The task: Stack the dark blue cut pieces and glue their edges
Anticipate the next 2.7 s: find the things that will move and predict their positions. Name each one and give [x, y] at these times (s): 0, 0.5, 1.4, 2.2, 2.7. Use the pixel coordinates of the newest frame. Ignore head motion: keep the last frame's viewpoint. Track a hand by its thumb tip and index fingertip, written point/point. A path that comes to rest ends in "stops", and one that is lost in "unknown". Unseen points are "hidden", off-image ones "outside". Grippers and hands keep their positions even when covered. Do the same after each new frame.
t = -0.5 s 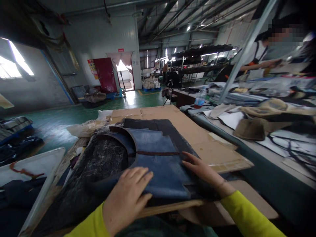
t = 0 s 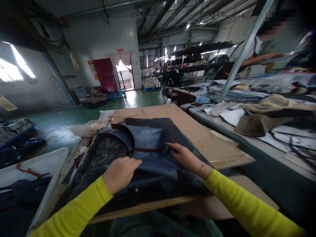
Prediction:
dark blue cut piece with brown strip: [147, 155] [139, 155] [140, 153] [139, 154] [145, 153]
left hand: [132, 167]/[142, 162] [123, 182]/[136, 175] [131, 184]/[140, 175] [135, 187]/[139, 175] [139, 182]/[149, 172]
right hand: [172, 151]/[165, 144] [159, 150]/[154, 147] [163, 146]/[162, 142] [158, 143]/[162, 147] [166, 143]/[169, 147]

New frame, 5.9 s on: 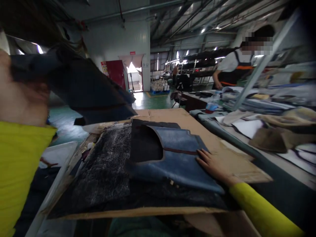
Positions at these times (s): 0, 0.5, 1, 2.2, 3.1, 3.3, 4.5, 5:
dark blue cut piece with brown strip: hidden [156, 153] [156, 155] [153, 162] [153, 165] [152, 163] [150, 159] [145, 146]
right hand: [198, 158]/[198, 151] [198, 158]/[198, 150] [185, 154]/[185, 156] [173, 158]/[175, 161] [176, 160]/[177, 162] [176, 159]/[177, 162] [174, 161]/[178, 158] [176, 147]/[172, 145]

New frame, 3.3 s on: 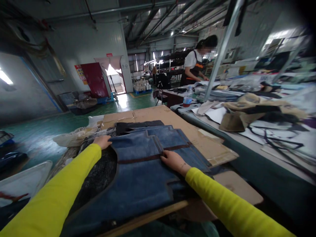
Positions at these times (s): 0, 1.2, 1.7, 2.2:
dark blue cut piece with brown strip: [140, 166] [138, 161] [131, 150] [163, 153]
left hand: [111, 142]/[111, 141] [119, 142]/[115, 139] [107, 119]/[105, 116] [140, 128]/[138, 124]
right hand: [162, 156]/[163, 159] [161, 159]/[164, 155] [159, 146]/[155, 143] [186, 151]/[184, 144]

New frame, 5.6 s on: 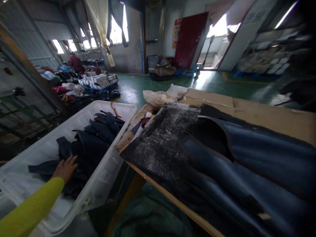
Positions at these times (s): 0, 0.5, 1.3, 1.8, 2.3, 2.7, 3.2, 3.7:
dark blue cut piece with brown strip: [77, 161] [116, 162] [242, 163] [253, 168] [259, 176] [254, 174] [256, 175] [265, 180]

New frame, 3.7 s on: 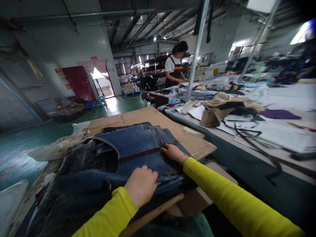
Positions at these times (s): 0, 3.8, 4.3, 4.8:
dark blue cut piece with brown strip: [138, 155] [145, 146] stops
dark blue cut piece with brown strip: hidden hidden [41, 99] [121, 168]

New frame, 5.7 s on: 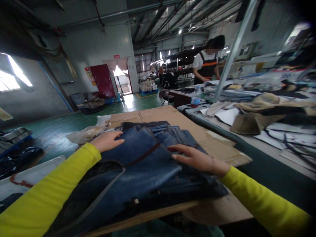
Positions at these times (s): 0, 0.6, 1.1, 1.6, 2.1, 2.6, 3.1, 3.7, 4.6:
dark blue cut piece with brown strip: [141, 163] [135, 139] [128, 154] [129, 154] [131, 161] [121, 139] [144, 151] [147, 148] [141, 144]
left hand: [123, 143]/[123, 136] [115, 115]/[115, 113] [117, 129]/[117, 128] [119, 131]/[121, 130] [120, 140]/[122, 134] [113, 108]/[112, 105] [136, 124]/[136, 125] [150, 131]/[150, 124] [166, 153]/[161, 143]
right hand: [173, 159]/[167, 150] [168, 144]/[161, 142] [145, 169]/[145, 169] [138, 172]/[141, 172] [139, 196]/[141, 183] [143, 168]/[140, 164] [157, 174]/[157, 174] [155, 173]/[156, 172] [175, 162]/[181, 166]

